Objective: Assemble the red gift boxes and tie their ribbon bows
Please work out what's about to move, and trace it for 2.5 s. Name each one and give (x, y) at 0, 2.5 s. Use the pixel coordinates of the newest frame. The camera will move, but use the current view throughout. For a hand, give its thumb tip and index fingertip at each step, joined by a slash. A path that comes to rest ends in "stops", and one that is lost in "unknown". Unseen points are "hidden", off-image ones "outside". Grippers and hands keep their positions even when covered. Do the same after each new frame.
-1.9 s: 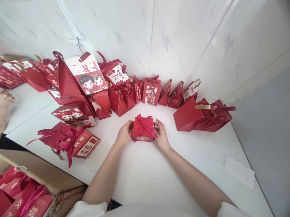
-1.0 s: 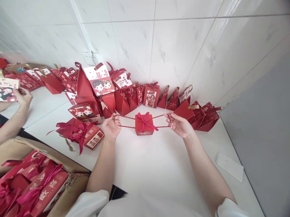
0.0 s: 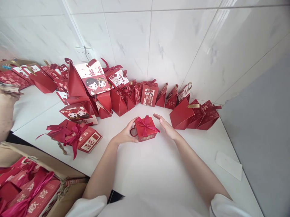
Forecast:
right hand: (161, 119)/(154, 114) (159, 130)/(158, 131)

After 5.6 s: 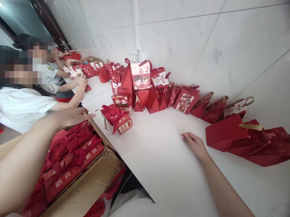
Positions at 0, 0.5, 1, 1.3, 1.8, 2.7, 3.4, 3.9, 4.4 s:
red gift box with bow and cream double-happiness label: (122, 122) (125, 120) (148, 139) (164, 127) (168, 125) (170, 127) stops
right hand: (185, 134)/(182, 136) (186, 131)/(181, 133) (185, 130)/(180, 132) (185, 130)/(181, 132) (187, 123)/(182, 124) (185, 123)/(180, 127) (178, 129)/(174, 116) (177, 127)/(171, 113) (177, 130)/(172, 114)

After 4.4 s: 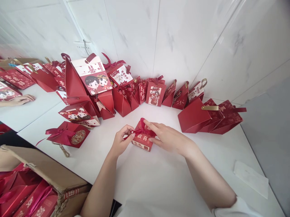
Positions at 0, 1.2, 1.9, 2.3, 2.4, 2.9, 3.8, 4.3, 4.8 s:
red gift box with bow and cream double-happiness label: (144, 136) (140, 137) (140, 138) (139, 136) (136, 135) (139, 133) (139, 139) (140, 140) (145, 144)
left hand: (134, 133)/(134, 132) (130, 128)/(127, 133) (140, 134)/(138, 129) (138, 132)/(134, 128) (137, 131)/(133, 127) (136, 130)/(131, 127) (128, 127)/(130, 127) (132, 135)/(131, 134) (133, 134)/(130, 138)
right hand: (151, 138)/(142, 120) (150, 141)/(148, 126) (144, 139)/(142, 126) (145, 133)/(143, 131) (135, 141)/(141, 147) (128, 146)/(128, 157) (150, 129)/(149, 136) (144, 135)/(143, 130) (146, 133)/(151, 139)

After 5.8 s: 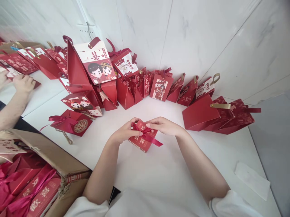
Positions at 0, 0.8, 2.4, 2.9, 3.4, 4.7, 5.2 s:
red gift box with bow and cream double-happiness label: (143, 136) (143, 138) (146, 139) (146, 139) (146, 139) (160, 133) (156, 127)
left hand: (143, 133)/(143, 125) (138, 129)/(142, 120) (124, 116)/(129, 116) (127, 120)/(128, 121) (129, 117)/(129, 117) (153, 131)/(152, 119) (147, 120)/(150, 113)
right hand: (146, 126)/(145, 132) (158, 121)/(157, 123) unknown

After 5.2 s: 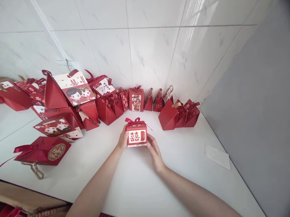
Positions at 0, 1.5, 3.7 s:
red gift box with bow and cream double-happiness label: (137, 134) (140, 140) (139, 140)
left hand: (128, 130)/(131, 124) (127, 132)/(130, 126) (115, 186)/(122, 183)

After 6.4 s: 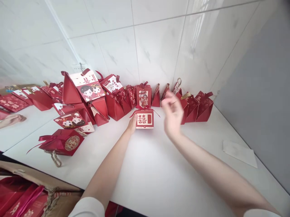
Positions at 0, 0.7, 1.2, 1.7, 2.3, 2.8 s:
red gift box with bow and cream double-happiness label: (145, 119) (144, 122) (143, 123) (138, 124) (140, 130) (142, 135)
left hand: (136, 113)/(141, 113) (138, 131)/(139, 115) (134, 128)/(136, 116) (138, 115)/(136, 112) (142, 123)/(142, 118) (142, 131)/(146, 123)
right hand: (158, 109)/(156, 109) (146, 131)/(150, 111) (145, 133)/(149, 113) (149, 123)/(146, 133) (147, 126)/(152, 133) (163, 136)/(166, 137)

